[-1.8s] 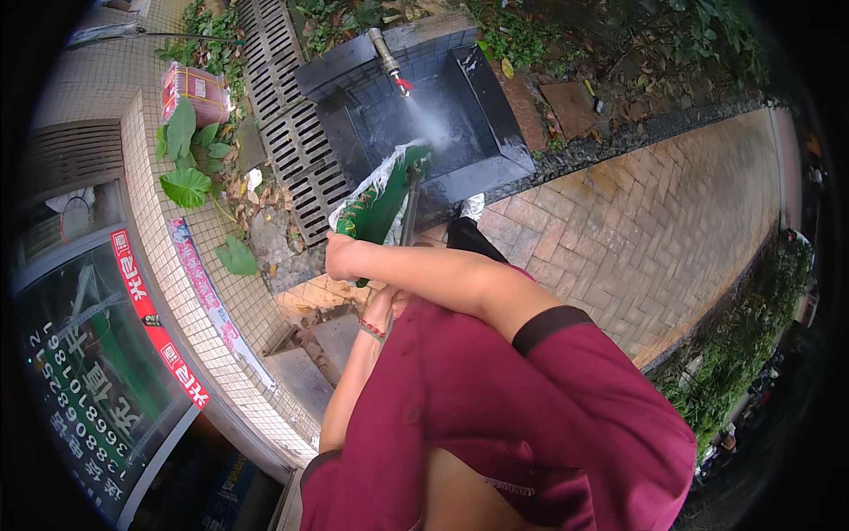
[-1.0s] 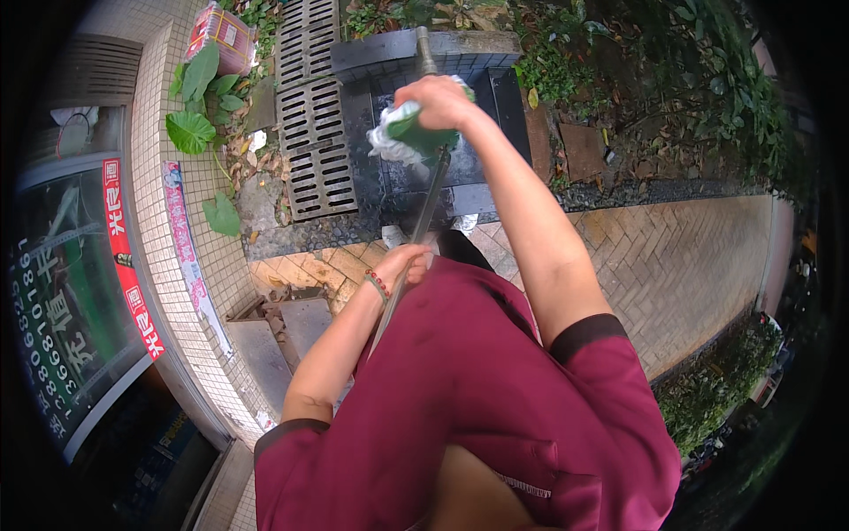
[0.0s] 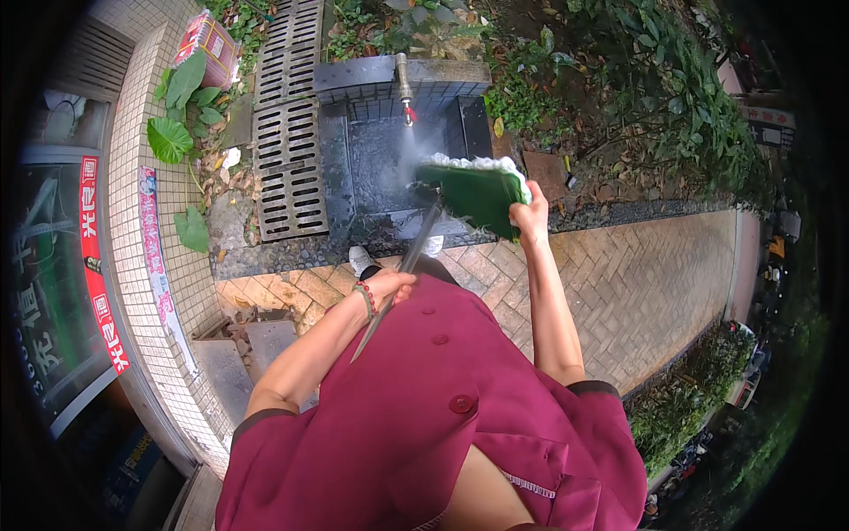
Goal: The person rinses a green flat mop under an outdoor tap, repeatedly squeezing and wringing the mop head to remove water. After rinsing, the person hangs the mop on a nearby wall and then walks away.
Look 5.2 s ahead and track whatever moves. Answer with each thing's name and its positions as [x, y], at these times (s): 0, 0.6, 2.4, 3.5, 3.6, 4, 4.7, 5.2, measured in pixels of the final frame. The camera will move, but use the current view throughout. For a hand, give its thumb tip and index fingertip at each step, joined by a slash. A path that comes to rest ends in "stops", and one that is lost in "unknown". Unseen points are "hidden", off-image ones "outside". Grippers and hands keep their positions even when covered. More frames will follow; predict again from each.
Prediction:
green flat mop: [470, 194] [381, 216] [388, 209] [365, 242] [358, 240] [347, 223] [474, 165] [509, 186]
left hand: [415, 277]/[411, 279] [368, 303]/[372, 306] [376, 270]/[369, 271] [343, 319]/[338, 322] [342, 316]/[340, 320] [344, 303]/[345, 306] [418, 266]/[416, 271] [435, 280]/[437, 281]
right hand: [512, 206]/[513, 186] [341, 264]/[330, 262] [354, 254]/[341, 246] [325, 284]/[312, 277] [320, 280]/[305, 274] [304, 278]/[290, 277] [516, 171]/[509, 152] [581, 198]/[587, 182]

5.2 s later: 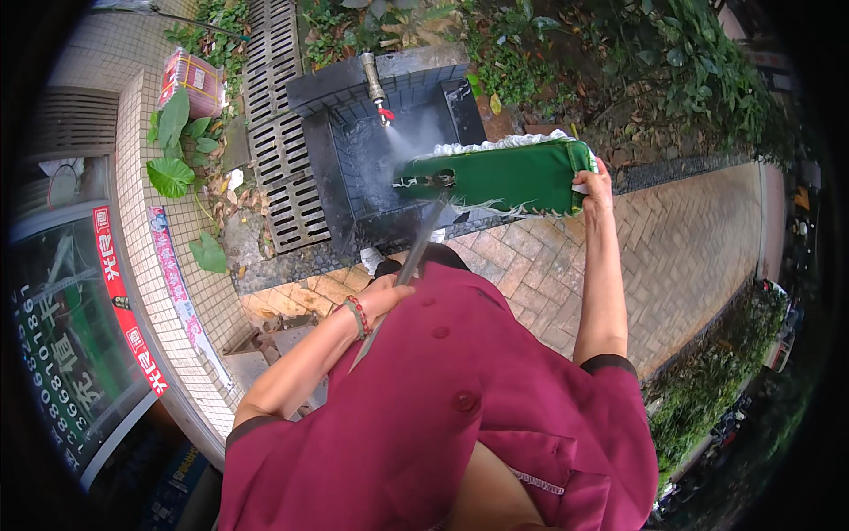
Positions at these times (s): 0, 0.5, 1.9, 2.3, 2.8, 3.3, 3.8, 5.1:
green flat mop: [488, 178] [491, 190] [392, 174] [364, 192] [339, 204] [311, 222] [286, 242] [87, 41]
left hand: [415, 289]/[420, 289] [429, 269]/[422, 273] [382, 293]/[384, 296] [369, 302]/[372, 302] [369, 290]/[362, 293] [345, 334]/[341, 338] [317, 361]/[314, 361] [135, 168]/[135, 167]
right hand: [577, 177]/[582, 158] [554, 217]/[563, 202] [419, 187]/[397, 170] [313, 224]/[296, 221] [280, 245]/[264, 247] [399, 134]/[392, 114] [371, 165]/[384, 154] unknown

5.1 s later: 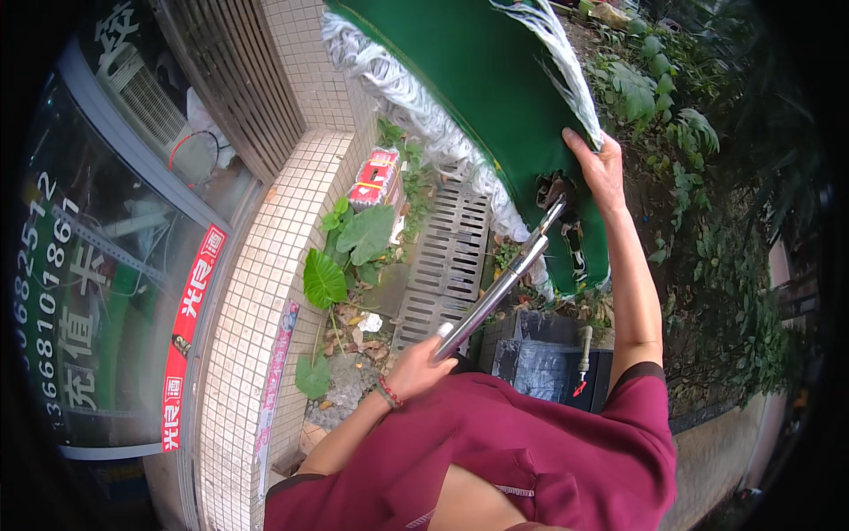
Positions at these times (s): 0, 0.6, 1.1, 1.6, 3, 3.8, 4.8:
green flat mop: [511, 126] outside [490, 1] outside outside [362, 27] [348, 45]
left hand: [455, 362]/[445, 356] [505, 100]/[498, 103] [497, 37]/[491, 43] [482, 33]/[475, 37] [447, 23]/[437, 16] [370, 38]/[363, 44] [387, 62]/[380, 77]
right hand: [566, 135]/[564, 124] outside unknown

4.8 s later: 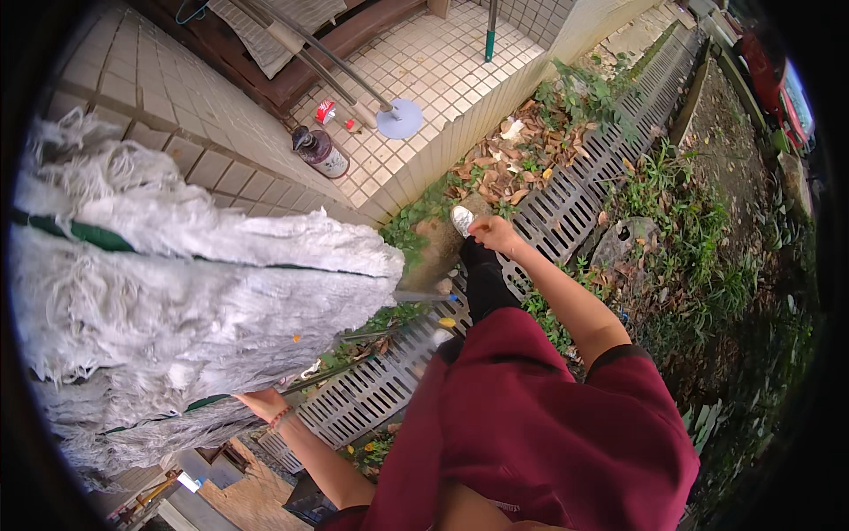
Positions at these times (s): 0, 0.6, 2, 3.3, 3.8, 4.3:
green flat mop: [166, 405] [283, 514] stops
left hand: [234, 390]/[238, 378] [485, 406]/[491, 407] [446, 444]/[450, 442] [292, 516]/[292, 512] [296, 520]/[293, 517] [298, 526]/[294, 523]
right hand: [473, 233]/[468, 232] [342, 147]/[339, 147] [454, 443]/[439, 451] [256, 497]/[256, 495] [260, 526]/[260, 521] outside/[274, 530]

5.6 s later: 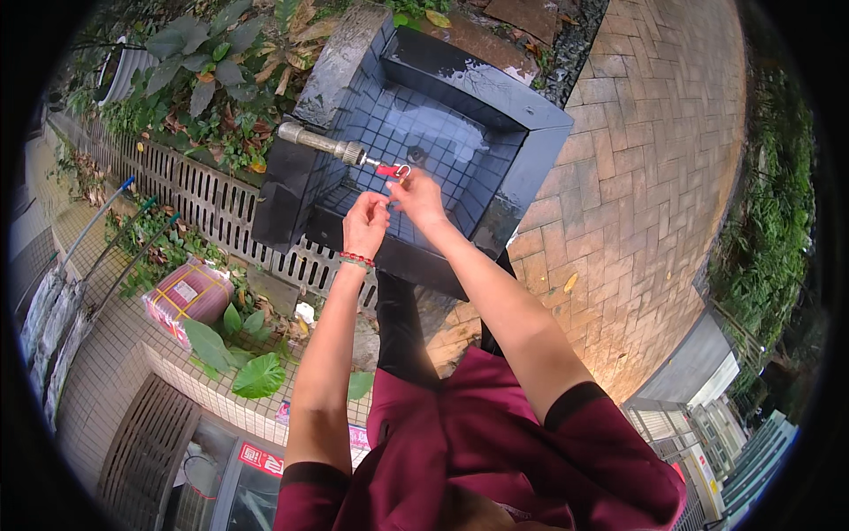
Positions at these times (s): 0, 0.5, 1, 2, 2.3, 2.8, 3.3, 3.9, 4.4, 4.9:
red tap handle: [389, 171] [399, 171] [404, 171] [405, 173] [406, 172] [395, 172] [395, 172] hidden hidden hidden
left hand: [382, 203]/[384, 203] [386, 182]/[390, 166] [393, 179]/[399, 170] [396, 196]/[399, 172] [393, 197]/[398, 167] [376, 312]/[377, 293] [410, 323]/[400, 318] [612, 285]/[603, 281] [703, 342]/[700, 339] [706, 326]/[704, 322]
right hand: [390, 184]/[399, 182] [396, 192]/[408, 187] [401, 189]/[404, 183] [403, 181]/[401, 190] [400, 178]/[396, 184] [555, 351]/[549, 350] [443, 399]/[430, 391] [589, 401]/[587, 396] [609, 376]/[609, 370] [662, 405]/[660, 402]

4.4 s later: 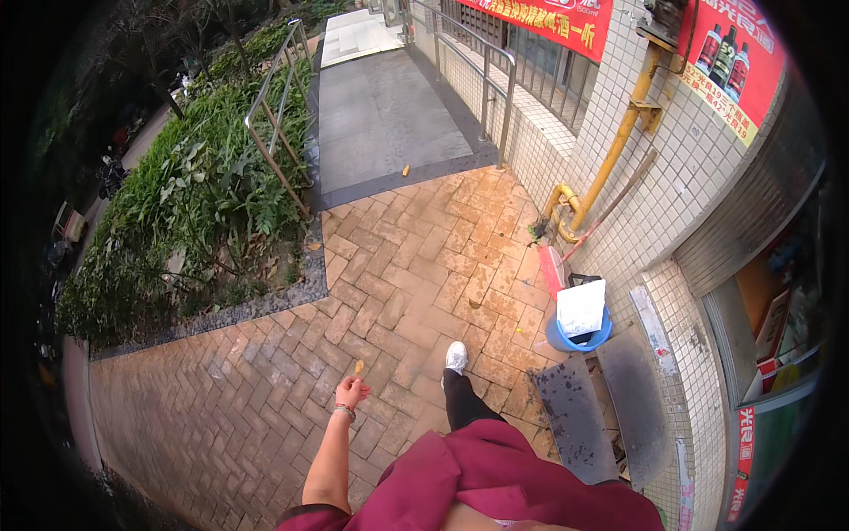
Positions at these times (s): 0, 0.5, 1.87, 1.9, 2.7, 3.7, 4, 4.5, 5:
left hand: [358, 378]/[362, 379] [341, 375]/[342, 381] [349, 100]/[350, 104] [349, 93]/[350, 96] [362, 66]/[361, 70] [361, 30]/[361, 31] [366, 26]/[367, 27] [400, 13]/[402, 13] [403, 20]/[402, 21]
right hand: [521, 443]/[515, 450] [469, 223]/[467, 228] [413, 83]/[415, 87] [413, 83]/[416, 88] [407, 42]/[408, 45] [396, 17]/[395, 18] [396, 3]/[392, 4] outside/[403, 2] outside

